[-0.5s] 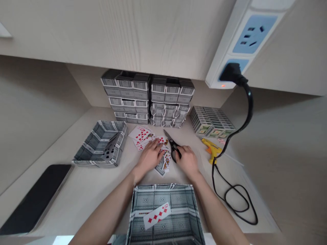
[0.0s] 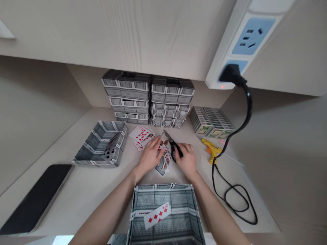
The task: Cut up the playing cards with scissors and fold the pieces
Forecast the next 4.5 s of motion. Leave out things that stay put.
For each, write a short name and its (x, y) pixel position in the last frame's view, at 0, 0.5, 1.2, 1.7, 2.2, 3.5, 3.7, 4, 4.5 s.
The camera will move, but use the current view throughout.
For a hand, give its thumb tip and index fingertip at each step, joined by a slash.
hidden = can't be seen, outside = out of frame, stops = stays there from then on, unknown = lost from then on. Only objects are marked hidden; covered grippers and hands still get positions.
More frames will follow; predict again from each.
half playing card with red hearts: (162, 146) (174, 146) (168, 149) (166, 150) (168, 149) (168, 151) (168, 152) stops
left hand: (165, 150)/(164, 139) (167, 153)/(172, 151) (166, 155)/(165, 143) (166, 155)/(165, 153) (166, 153)/(163, 153) (167, 152)/(157, 151) (166, 152)/(155, 151) stops
right hand: (177, 150)/(176, 143) (172, 150)/(167, 150) (170, 155)/(168, 144) (169, 155)/(169, 152) (170, 153)/(171, 153) (171, 151)/(175, 151) (171, 152)/(171, 148) (168, 156)/(168, 153) (167, 157)/(169, 158)

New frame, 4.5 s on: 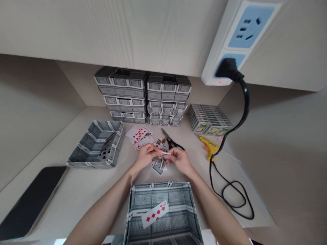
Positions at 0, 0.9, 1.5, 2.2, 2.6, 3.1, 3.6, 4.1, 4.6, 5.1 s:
half playing card with red hearts: (166, 153) (166, 154) (166, 155) (166, 154) (163, 154) (163, 153) (165, 151) (158, 147) (155, 143) (152, 138)
left hand: (163, 153)/(150, 152) (164, 153)/(151, 152) (163, 154)/(151, 153) (165, 154)/(161, 164) (162, 152)/(159, 159) (161, 152)/(161, 155) (162, 152)/(164, 152) (159, 147)/(156, 150) (156, 145)/(155, 142) (152, 141)/(151, 142)
right hand: (165, 156)/(167, 157) (165, 156)/(167, 156) (163, 159)/(165, 161) (165, 158)/(165, 163) (167, 152)/(163, 160) (166, 155)/(161, 156) (171, 151)/(166, 155) (174, 152)/(177, 148) (177, 148)/(180, 146) (173, 155)/(173, 140)

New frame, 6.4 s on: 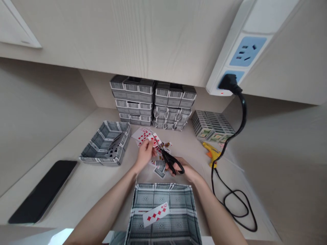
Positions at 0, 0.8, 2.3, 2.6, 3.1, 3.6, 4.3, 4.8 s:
black-handled scissors: (167, 157) (166, 156) (165, 156) (165, 156) (164, 155) (164, 155) (166, 153) (176, 144)
left hand: (155, 141)/(154, 146) (156, 141)/(155, 146) (155, 141)/(156, 146) (155, 141)/(156, 146) (155, 141)/(156, 146) (155, 142)/(155, 147) (157, 142)/(157, 148) (160, 148)/(157, 155)
right hand: (175, 165)/(167, 168) (175, 164)/(168, 168) (169, 163)/(164, 164) (169, 163)/(165, 166) (167, 163)/(167, 166) (165, 162)/(167, 168) (166, 160)/(165, 163) (180, 154)/(180, 145)

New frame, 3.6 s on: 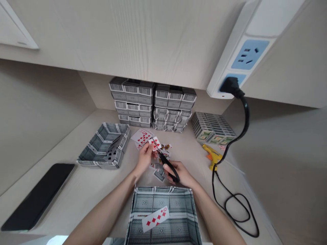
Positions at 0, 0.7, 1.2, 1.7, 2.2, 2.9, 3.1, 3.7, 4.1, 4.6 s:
black-handled scissors: (163, 159) (166, 156) (176, 147) stops
half playing card with red hearts: (155, 144) (155, 145) (157, 149) stops
whole playing card with red hearts: hidden hidden hidden hidden (148, 144) (170, 156) (170, 156) (166, 157) stops
left hand: (155, 144)/(155, 149) (157, 145)/(157, 151) (160, 151)/(156, 157) (146, 145)/(146, 137) (146, 145)/(147, 138) (169, 161)/(170, 154) (169, 161)/(169, 149) (168, 161)/(168, 152) (166, 158)/(167, 154) (166, 156)/(165, 153)
right hand: (165, 166)/(167, 172) (166, 163)/(165, 167) (180, 157)/(180, 147) (180, 157)/(179, 148) (180, 155)/(178, 149) (165, 163)/(169, 148) (167, 161)/(169, 149) (164, 163)/(165, 155) (166, 161)/(164, 157) (168, 159)/(167, 158)

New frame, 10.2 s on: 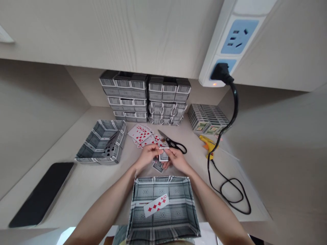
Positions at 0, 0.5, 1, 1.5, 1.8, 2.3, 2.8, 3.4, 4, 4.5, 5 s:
black-handled scissors: (171, 142) (171, 142) (171, 142) (171, 142) (171, 142) (171, 142) (171, 142) (171, 142) (175, 143) (179, 138) (175, 145)
whole playing card with red hearts: (164, 154) (164, 153) (164, 153) (166, 154) (165, 153) (165, 154) (164, 149) (163, 143) (155, 135) (156, 135) (151, 132)
left hand: (164, 151)/(159, 154) (164, 150)/(159, 154) (164, 149)/(159, 154) (165, 150)/(161, 157) (163, 148)/(160, 158) (165, 152)/(158, 157) (158, 143)/(156, 150) (157, 141)/(156, 148) (150, 138)/(150, 141) (150, 137)/(150, 140) (148, 136)/(148, 136)
right hand: (165, 150)/(164, 155) (165, 150)/(163, 156) (165, 151)/(164, 158) (167, 151)/(169, 158) (166, 151)/(167, 156) (160, 161)/(161, 150) (170, 151)/(167, 154) (176, 144)/(175, 144) (178, 147)/(183, 141) (185, 145)/(183, 135) (185, 152)/(170, 147)

